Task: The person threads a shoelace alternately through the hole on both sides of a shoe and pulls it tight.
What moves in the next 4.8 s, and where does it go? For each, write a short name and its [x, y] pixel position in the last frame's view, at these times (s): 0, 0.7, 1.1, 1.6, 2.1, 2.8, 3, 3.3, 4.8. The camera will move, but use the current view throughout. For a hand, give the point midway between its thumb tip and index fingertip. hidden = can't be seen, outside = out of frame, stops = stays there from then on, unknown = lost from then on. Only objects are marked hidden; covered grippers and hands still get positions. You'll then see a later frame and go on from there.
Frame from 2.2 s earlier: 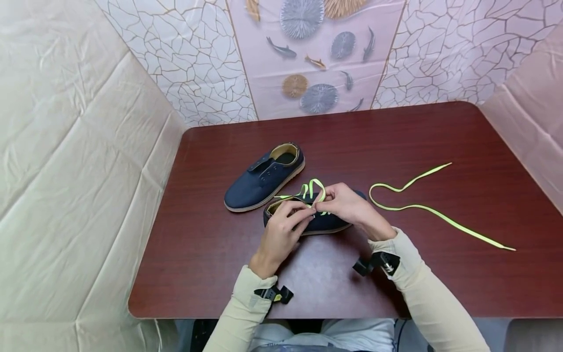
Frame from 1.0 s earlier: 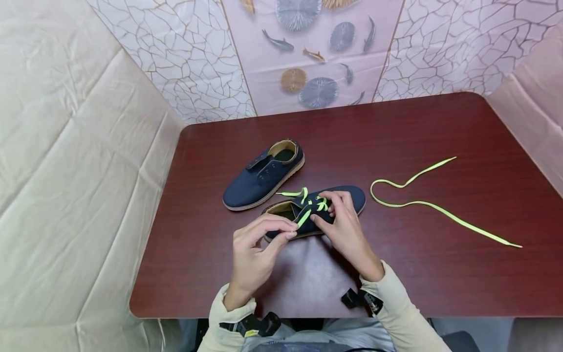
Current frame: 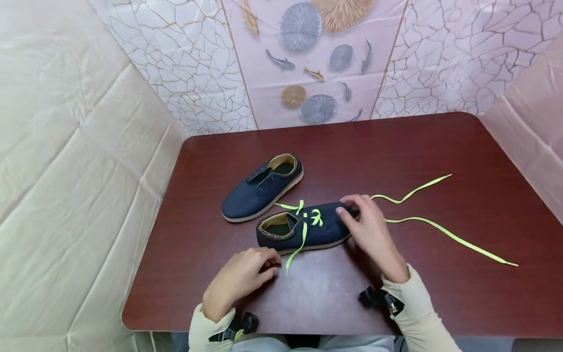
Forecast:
navy blue shoe: [263, 189] [266, 189] [265, 187] [266, 186] [258, 182] [259, 179] [265, 179] [275, 180] [277, 192]
neon yellow shoelace: [405, 220] [386, 220] [381, 221] [382, 218] [382, 219] [380, 218] [378, 217] [368, 213] [391, 214]
left hand: [285, 264] [275, 187] [269, 181] [270, 175] [250, 163] [251, 179] [261, 179] [284, 181] [289, 181]
right hand: [345, 206] [430, 179] [435, 177] [428, 177] [422, 183] [401, 162] [388, 151] [357, 149] [297, 192]

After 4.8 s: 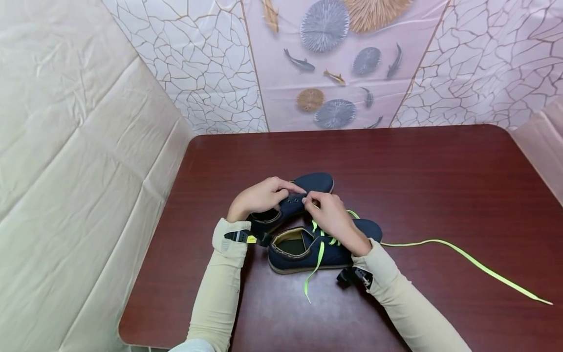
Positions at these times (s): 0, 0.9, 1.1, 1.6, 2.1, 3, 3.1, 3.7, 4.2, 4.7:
neon yellow shoelace: [422, 242] [423, 244] [423, 245] [304, 203] [302, 203] [262, 188] [261, 187] [289, 212] [292, 216] [291, 222]
left hand: [303, 192] [305, 202] [304, 201] [258, 159] [233, 144] [155, 146] [167, 143] [297, 175] [296, 188] [293, 185]
right hand: [311, 205] [307, 202] [306, 205] [308, 206] [322, 207] [368, 208] [365, 209] [298, 182] [305, 177] [300, 185]

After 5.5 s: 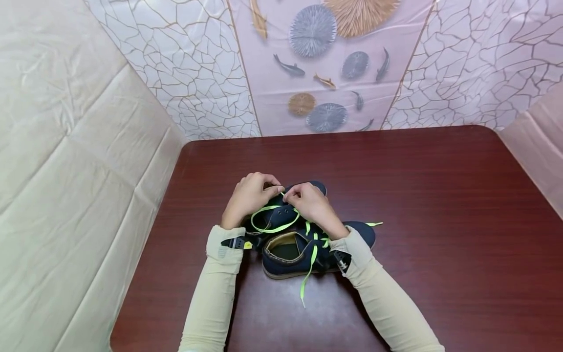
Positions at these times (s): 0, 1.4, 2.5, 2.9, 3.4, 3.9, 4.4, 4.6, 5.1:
neon yellow shoelace: [281, 228] [280, 227] [278, 189] [276, 186] [250, 183] [275, 189] [286, 199] [285, 197] [292, 206]
left hand: [287, 188] [286, 188] [215, 144] [173, 141] [115, 153] [231, 145] [294, 184] [277, 197] [277, 197]
right hand: [292, 198] [291, 196] [290, 196] [290, 196] [288, 200] [287, 185] [294, 179] [294, 174] [295, 189]

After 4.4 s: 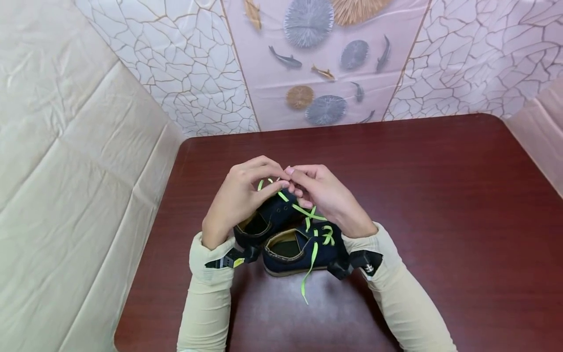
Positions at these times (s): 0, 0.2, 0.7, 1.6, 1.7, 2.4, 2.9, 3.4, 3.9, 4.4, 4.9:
navy blue shoe: [276, 211] [277, 211] [285, 209] stops
neon yellow shoelace: [283, 198] [283, 195] [290, 203] [283, 196] [283, 196] [282, 197] [282, 197] [285, 196] [286, 199] [284, 214] [272, 231]
left hand: [292, 182] [276, 195] [276, 194] [283, 217] [283, 218] [283, 217] [284, 217] [286, 217] [292, 221] [273, 233] [192, 258]
right hand: [292, 177] [292, 171] [294, 186] [291, 202] [291, 203] [291, 207] [291, 208] [291, 211] [291, 211] [293, 208] [292, 203]

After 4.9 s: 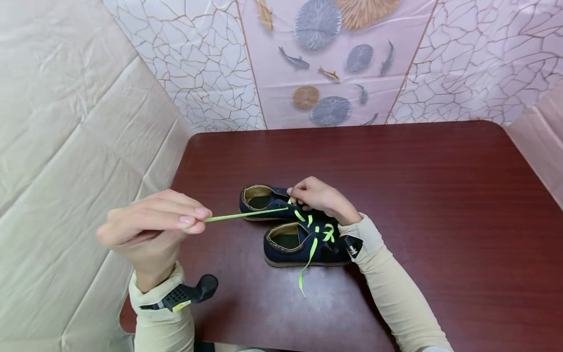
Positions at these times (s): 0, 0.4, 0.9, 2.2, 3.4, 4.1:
neon yellow shoelace: [280, 209] [285, 213] [292, 218] [294, 224] [293, 214] [275, 187]
left hand: [208, 229] [266, 183] [282, 174] [285, 182] [270, 169] [207, 134]
right hand: [296, 197] [274, 180] [283, 179] [291, 194] [289, 195] [289, 204]

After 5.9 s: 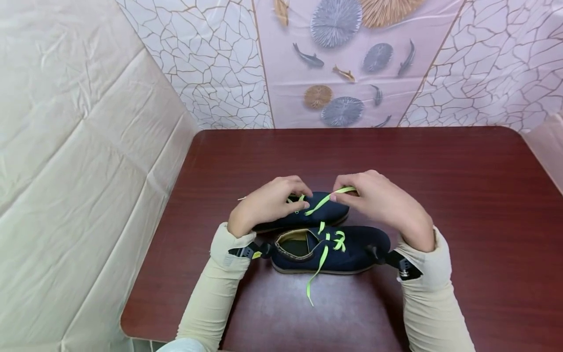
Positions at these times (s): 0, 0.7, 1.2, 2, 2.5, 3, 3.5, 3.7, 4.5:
neon yellow shoelace: [310, 208] [304, 204] [294, 203] [291, 205] [291, 197] [291, 198] [292, 197] [290, 196] [289, 189]
left hand: [313, 200] [302, 194] [298, 188] [295, 191] [274, 166] [294, 171] [290, 202] [288, 210] [286, 212]
right hand: [340, 201] [321, 166] [303, 199] [299, 201] [307, 205] [299, 190] [297, 190] [297, 194] [293, 195]

